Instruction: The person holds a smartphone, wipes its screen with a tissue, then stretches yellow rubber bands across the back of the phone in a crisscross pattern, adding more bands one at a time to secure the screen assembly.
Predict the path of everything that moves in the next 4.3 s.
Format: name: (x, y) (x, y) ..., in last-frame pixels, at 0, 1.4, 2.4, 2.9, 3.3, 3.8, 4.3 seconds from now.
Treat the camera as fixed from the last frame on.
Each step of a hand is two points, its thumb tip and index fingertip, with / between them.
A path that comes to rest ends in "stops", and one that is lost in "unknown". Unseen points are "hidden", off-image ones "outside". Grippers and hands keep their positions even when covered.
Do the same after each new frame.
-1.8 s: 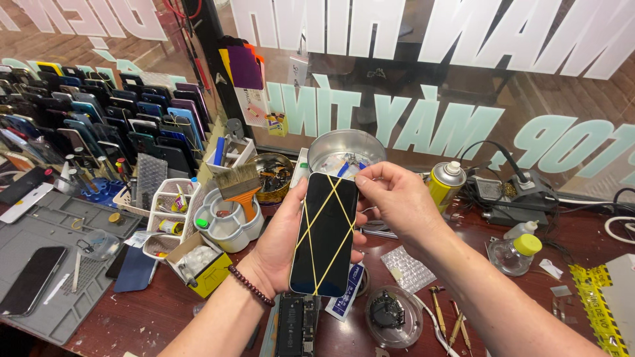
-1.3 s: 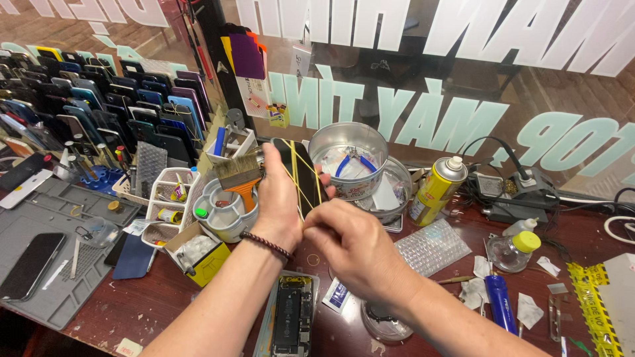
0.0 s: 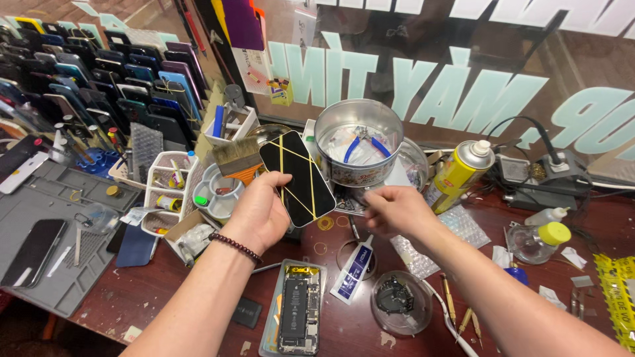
yellow rubber band: hidden (417, 165) (378, 186) (381, 185) (410, 227) (401, 217) (451, 249)
left hand: (287, 171)/(293, 162) (392, 188)/(399, 184) (372, 149)/(376, 144) (373, 149)/(374, 142) (419, 183)/(421, 170) (404, 177)/(400, 169) (460, 238)/(470, 228)
right hand: (367, 198)/(365, 211) (442, 158)/(440, 161) (416, 245)/(420, 240) (435, 242)/(420, 225) (456, 181)/(448, 161) (444, 191)/(444, 179) (537, 237)/(522, 234)

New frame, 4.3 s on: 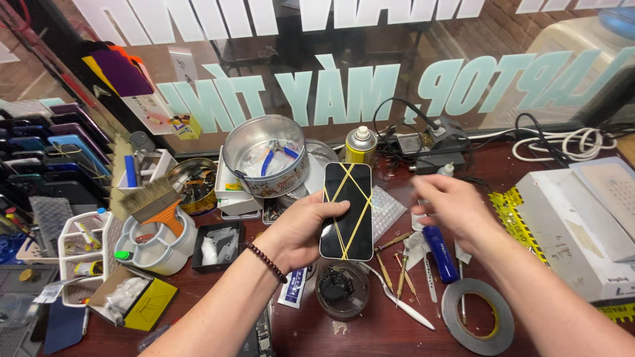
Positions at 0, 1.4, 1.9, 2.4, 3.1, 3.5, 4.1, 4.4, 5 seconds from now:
yellow rubber band: (343, 213) (327, 212) (331, 208) (341, 209) (327, 203) (320, 199) (328, 199) (343, 213) (348, 219)
small white tissue: hidden (364, 206) (366, 197) (379, 194) (391, 132) (360, 123) (362, 106) (339, 147) (342, 167)
left hand: (345, 201)/(354, 192) (325, 183)/(347, 191) (329, 181)/(350, 190) (338, 183)/(357, 191) (300, 168)/(350, 170) (299, 159)/(347, 160) (303, 160)/(360, 164) (331, 160)/(372, 185) (333, 165)/(374, 185)
right hand: (418, 186)/(411, 187) (373, 198)/(369, 194) (368, 194)/(365, 191) (372, 193)/(368, 192) (385, 131)/(384, 120) (363, 124)/(358, 122) (363, 110)/(360, 104) (346, 150)/(344, 145) (346, 168)/(346, 162)

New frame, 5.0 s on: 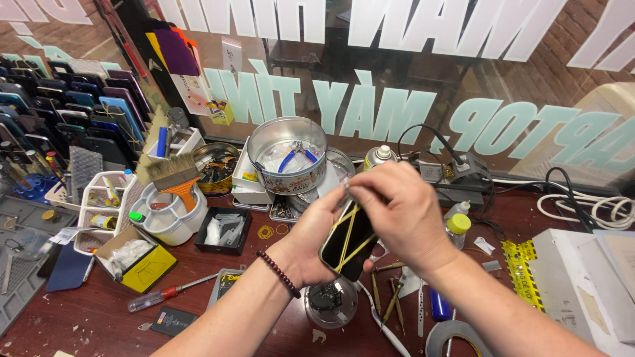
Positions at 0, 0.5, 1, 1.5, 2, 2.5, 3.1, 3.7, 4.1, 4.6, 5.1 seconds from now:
yellow rubber band: (347, 237) (351, 227) (338, 193) (325, 193) (340, 200) (343, 216) (341, 219) (337, 222) (333, 222) (331, 217) (327, 203)
small white tissue: (346, 188) (353, 166) (330, 205) (352, 214) (349, 187) (355, 197) (351, 188) (346, 195) (385, 187) (358, 190) (354, 201)
left hand: (344, 182)/(381, 210) (324, 164)/(380, 199) (325, 165)/(355, 176) (309, 165)/(349, 169) (327, 156)/(367, 171) (334, 169)/(369, 190) (336, 170)/(374, 195) (328, 178)/(360, 197) (323, 178)/(372, 196) (317, 170)/(364, 190) (309, 168)/(346, 176)
right hand: (354, 188)/(356, 182) (363, 178)/(362, 173) (340, 214)/(339, 207) (361, 219)/(362, 212) (352, 190)/(355, 182) (354, 196)/(358, 190) (356, 186)/(357, 176) (348, 205)/(350, 199) (388, 178)/(388, 172) (365, 201)/(363, 192) (362, 211)/(362, 203)

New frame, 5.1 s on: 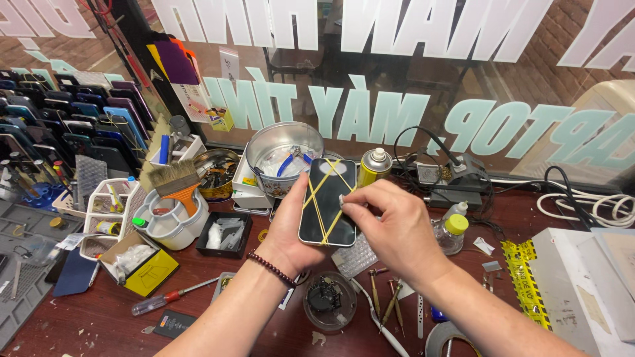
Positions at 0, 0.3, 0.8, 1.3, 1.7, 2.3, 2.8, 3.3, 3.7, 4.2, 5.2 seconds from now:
yellow rubber band: (319, 204) (313, 198) (307, 196) (328, 202) (314, 197) (323, 192) (321, 198) (326, 212) (335, 222) (349, 219) (342, 224)
small white tissue: (343, 201) (341, 204) (331, 223) (321, 208) (340, 222) (312, 227) (347, 218) (345, 197) (381, 174) (374, 168) (391, 176)
left hand: (302, 171)/(338, 177) (293, 167)/(336, 169) (287, 164)/(326, 167) (314, 163)/(346, 174) (297, 165)/(338, 170) (311, 163)/(342, 169) (312, 164)/(348, 169) (318, 170)/(356, 181) (328, 178)/(375, 196) (352, 183)/(374, 204) (337, 176)/(390, 193)
right hand: (351, 210)/(351, 203) (347, 211)/(346, 203) (337, 232)/(338, 220) (325, 222)/(322, 210) (342, 229)/(343, 218) (327, 239)/(320, 227) (352, 220)/(354, 212) (344, 195)/(346, 189) (380, 165)/(375, 173) (374, 155)/(366, 158) (394, 162)/(386, 167)

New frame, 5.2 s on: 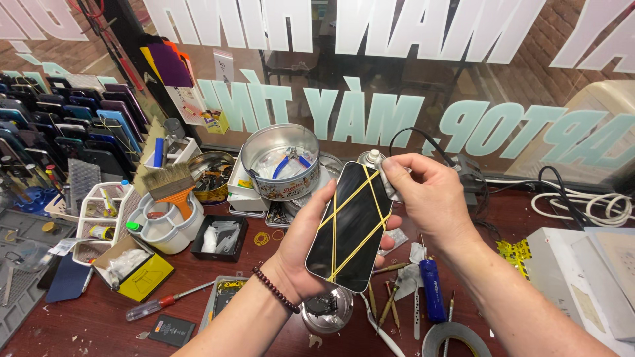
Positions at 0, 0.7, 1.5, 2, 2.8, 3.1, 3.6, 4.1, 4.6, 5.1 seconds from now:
yellow rubber band: (337, 227) (333, 226) (341, 246) (336, 260) (335, 257) (341, 250) (328, 255) (321, 222) (321, 227) (334, 234)
small white tissue: (386, 178) (375, 167) (356, 182) (347, 202) (346, 202) (349, 203) (314, 240) (309, 248) (311, 253) (362, 241)
left hand: (331, 179)/(384, 196) (325, 179)/(377, 195) (345, 198)/(381, 230) (343, 207)/(378, 240) (339, 207)/(372, 229) (343, 204)/(373, 227) (327, 202)/(352, 221) (312, 195)/(340, 203) (302, 209)/(333, 210) (312, 216)/(351, 213)
right hand: (388, 164)/(380, 169) (375, 166)/(375, 168) (359, 186)/(361, 185) (352, 205)/(354, 198) (353, 210)/(354, 203) (353, 212)/(353, 204) (322, 238)/(323, 229) (318, 258)/(317, 249) (321, 260)/(320, 251) (368, 244)/(361, 240)

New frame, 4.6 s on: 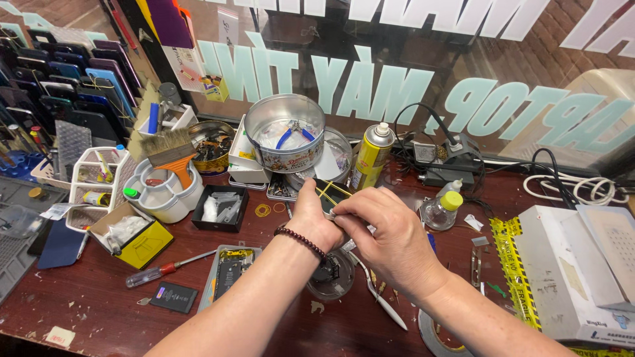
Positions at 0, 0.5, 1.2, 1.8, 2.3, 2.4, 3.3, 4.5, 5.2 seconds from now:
yellow rubber band: (329, 197) (343, 204) (356, 194) (352, 194) (380, 208) (375, 203) (391, 218) (370, 232) (363, 231)
small white tissue: (332, 215) (378, 207) (387, 185) (396, 198) (424, 171) (414, 178) (424, 166) (400, 178) (386, 174)
left hand: (311, 179)/(342, 181) (321, 185)/(361, 184) (339, 159)/(384, 167) (335, 155)/(382, 171) (377, 159)/(422, 184) (372, 156)/(418, 179) (404, 172)/(432, 214) (378, 185)/(409, 217) (360, 181)/(398, 221)
right hand: (342, 222)/(341, 213) (385, 210)/(377, 206) (390, 188)/(392, 181) (399, 193)/(395, 191) (425, 172)/(426, 167) (420, 178)/(416, 175) (429, 160)/(420, 157) (400, 164)/(396, 172) (390, 167)/(388, 174)

